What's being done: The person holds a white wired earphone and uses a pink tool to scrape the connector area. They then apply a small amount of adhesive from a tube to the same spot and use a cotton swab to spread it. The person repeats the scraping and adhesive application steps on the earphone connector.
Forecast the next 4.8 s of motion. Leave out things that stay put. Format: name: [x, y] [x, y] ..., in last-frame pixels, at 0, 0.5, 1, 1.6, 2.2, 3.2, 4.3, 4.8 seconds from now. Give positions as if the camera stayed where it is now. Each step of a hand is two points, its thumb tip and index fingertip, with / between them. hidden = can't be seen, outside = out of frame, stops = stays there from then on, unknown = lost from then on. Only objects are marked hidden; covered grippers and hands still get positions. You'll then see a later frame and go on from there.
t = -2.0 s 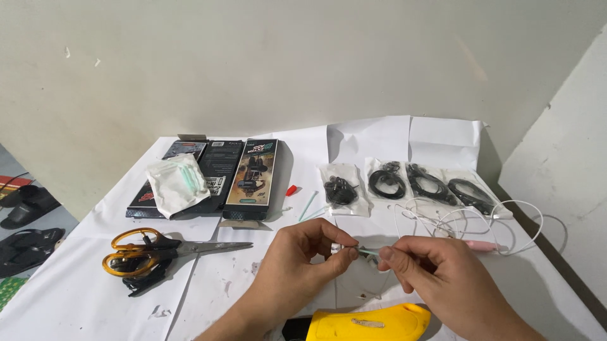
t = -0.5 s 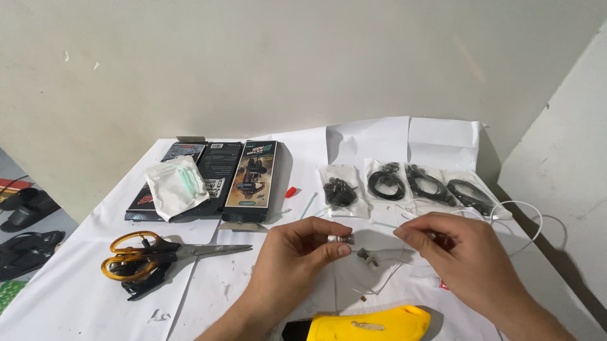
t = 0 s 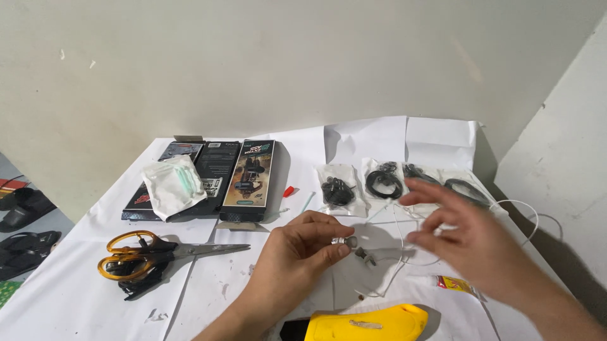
white wired earphone: [345, 242] [346, 236] [345, 235] [357, 252] [358, 257] [356, 254] [352, 249] [347, 246]
pink pen-shaped tool: hidden [445, 244] [450, 249] [463, 220] [426, 225] [419, 240] [416, 233] [412, 235]
left hand: [349, 249]/[355, 231] [350, 249]/[350, 233] [348, 248]/[347, 231] [358, 258]/[363, 245] [359, 263]/[370, 252] [361, 259]/[360, 256] [359, 255]/[356, 247] [356, 253]/[353, 246]
right hand: [411, 243]/[404, 181] [448, 244]/[452, 232] [449, 257]/[443, 231] [479, 209]/[477, 204] [439, 221]/[447, 215] [424, 242]/[434, 237] [420, 241]/[421, 228] [413, 234]/[419, 241]

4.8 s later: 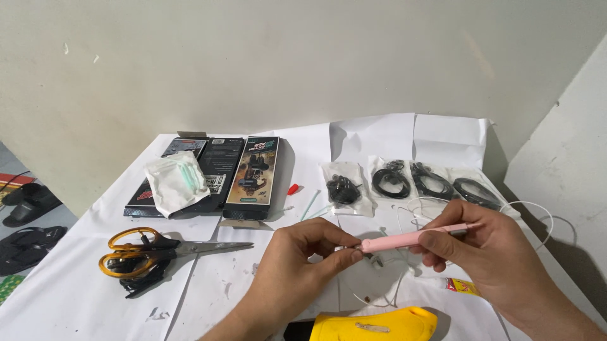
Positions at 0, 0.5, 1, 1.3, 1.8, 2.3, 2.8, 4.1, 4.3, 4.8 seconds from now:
pink pen-shaped tool: [420, 237] [417, 237] [416, 236] [417, 237] [420, 240] [468, 237] [401, 325] [446, 271] stops
small adhesive tube: [462, 286] [462, 286] [462, 286] [462, 286] [462, 286] [462, 286] [462, 286] [462, 286] [462, 286] [463, 272]
left hand: [362, 254]/[359, 247] [362, 251]/[361, 245] [359, 250]/[358, 243] [358, 249]/[359, 242] [358, 249]/[360, 239] [353, 245]/[355, 235] [353, 244]/[356, 234] [357, 245]/[356, 237] [358, 244]/[357, 237] [361, 250]/[360, 241]
right hand: [421, 235]/[427, 242] [421, 237]/[423, 238] [413, 245]/[421, 236] [415, 246]/[417, 234] [409, 247]/[412, 240] [466, 210]/[455, 231] [385, 328]/[356, 317] [443, 265]/[459, 244] [455, 300]/[466, 271] [443, 274]/[434, 275]

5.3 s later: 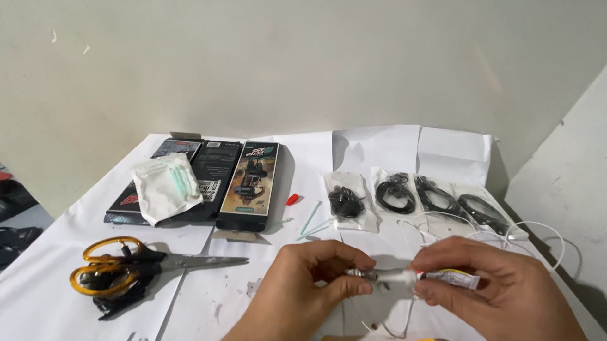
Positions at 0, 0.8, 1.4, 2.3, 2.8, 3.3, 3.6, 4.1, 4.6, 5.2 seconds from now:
white wired earphone: [360, 274] [360, 277] [359, 280] [362, 280] [358, 276] [361, 281] [361, 280] [358, 280] [360, 280] [365, 286]
small adhesive tube: [444, 278] [436, 295] [436, 303] [440, 293] [425, 305] [433, 305] [437, 300] [433, 295] [437, 296] [439, 303]
left hand: [373, 286]/[371, 268] [374, 289]/[376, 275] [377, 291]/[380, 279] [374, 287]/[384, 279] [371, 283]/[377, 275] [373, 287]/[382, 280] [375, 288]/[383, 279] [374, 288]/[381, 278] [376, 289]/[383, 282] [381, 294]/[386, 284]
right hand: [419, 290]/[411, 271] [408, 297]/[406, 283] [407, 302]/[406, 289] [409, 295]/[406, 282] [402, 299]/[396, 291] [407, 305]/[399, 289] [410, 299]/[405, 285] [406, 297]/[410, 283] [408, 296]/[411, 286] [409, 298]/[412, 291]

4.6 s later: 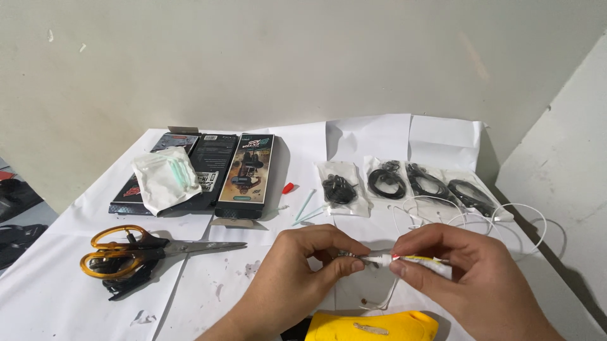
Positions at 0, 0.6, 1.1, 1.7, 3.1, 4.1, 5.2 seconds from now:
white wired earphone: [349, 255] [353, 259] [351, 258] [349, 254] [338, 220] [340, 221] [343, 220]
small adhesive tube: [417, 264] [419, 270] [418, 270] [413, 267] [381, 221] [398, 221] [403, 216]
left hand: [364, 262]/[370, 255] [367, 266]/[372, 257] [368, 266]/[370, 257] [364, 260]/[368, 254] [343, 226]/[351, 217] [343, 228]/[349, 215] [342, 227]/[355, 216]
right hand: [395, 270]/[398, 260] [396, 272]/[399, 266] [394, 273]/[396, 265] [395, 271]/[395, 265] [364, 226]/[363, 213] [377, 222]/[382, 218] [382, 216]/[383, 211]

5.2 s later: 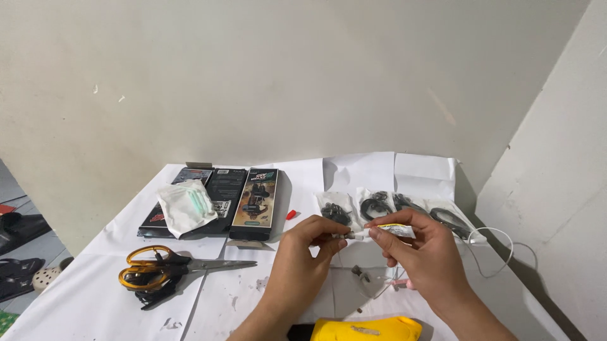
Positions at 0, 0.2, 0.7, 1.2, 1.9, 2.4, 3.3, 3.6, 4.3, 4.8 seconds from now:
pink pen-shaped tool: [406, 283] [406, 283] [406, 283] [406, 283] [406, 283] [406, 283] [406, 283] [406, 283] [406, 283] [435, 280]
small adhesive tube: [390, 231] [388, 232] [390, 232] [389, 228] [390, 228] [390, 228] [389, 229] [403, 215] [446, 322] [446, 322]
right hand: [373, 231]/[374, 228] [371, 233]/[373, 232] [373, 233]/[374, 228] [373, 229]/[370, 229] [376, 230]/[373, 224] [376, 229]/[372, 227] [373, 232]/[371, 229] [388, 218]/[382, 221] [416, 269]/[414, 277] [410, 274]/[403, 270]

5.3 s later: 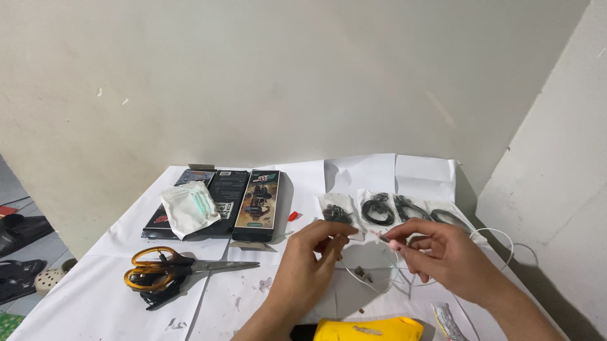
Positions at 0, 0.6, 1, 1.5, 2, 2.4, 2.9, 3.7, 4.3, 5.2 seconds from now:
white wired earphone: [348, 239] [353, 243] [348, 241] [345, 241] [326, 234] [323, 232] [344, 242] [351, 248] [339, 233] [308, 219]
pink pen-shaped tool: [410, 253] [396, 253] [418, 246] [402, 246] [415, 254] [415, 254] [415, 254] [415, 254] [415, 254] hidden
green cotton swab: [404, 278] [404, 278] [404, 278] [402, 255] [400, 233] [399, 216] [367, 245] [368, 251] [398, 227] [385, 270]
left hand: [341, 240]/[359, 233] [355, 247]/[356, 246] [350, 243]/[349, 247] [352, 241]/[347, 247] [328, 230]/[332, 224] [323, 225]/[328, 204] [345, 248]/[353, 240] [354, 254]/[360, 247] [338, 239]/[344, 225] [317, 218]/[304, 217]
right hand: [392, 248]/[385, 245] [375, 256]/[363, 242] [409, 246]/[406, 242] [398, 268]/[393, 261] [424, 239]/[411, 230] [406, 225]/[397, 219] [377, 254]/[367, 251] [379, 254]/[366, 252] [412, 226]/[401, 226] [401, 269]/[402, 279]

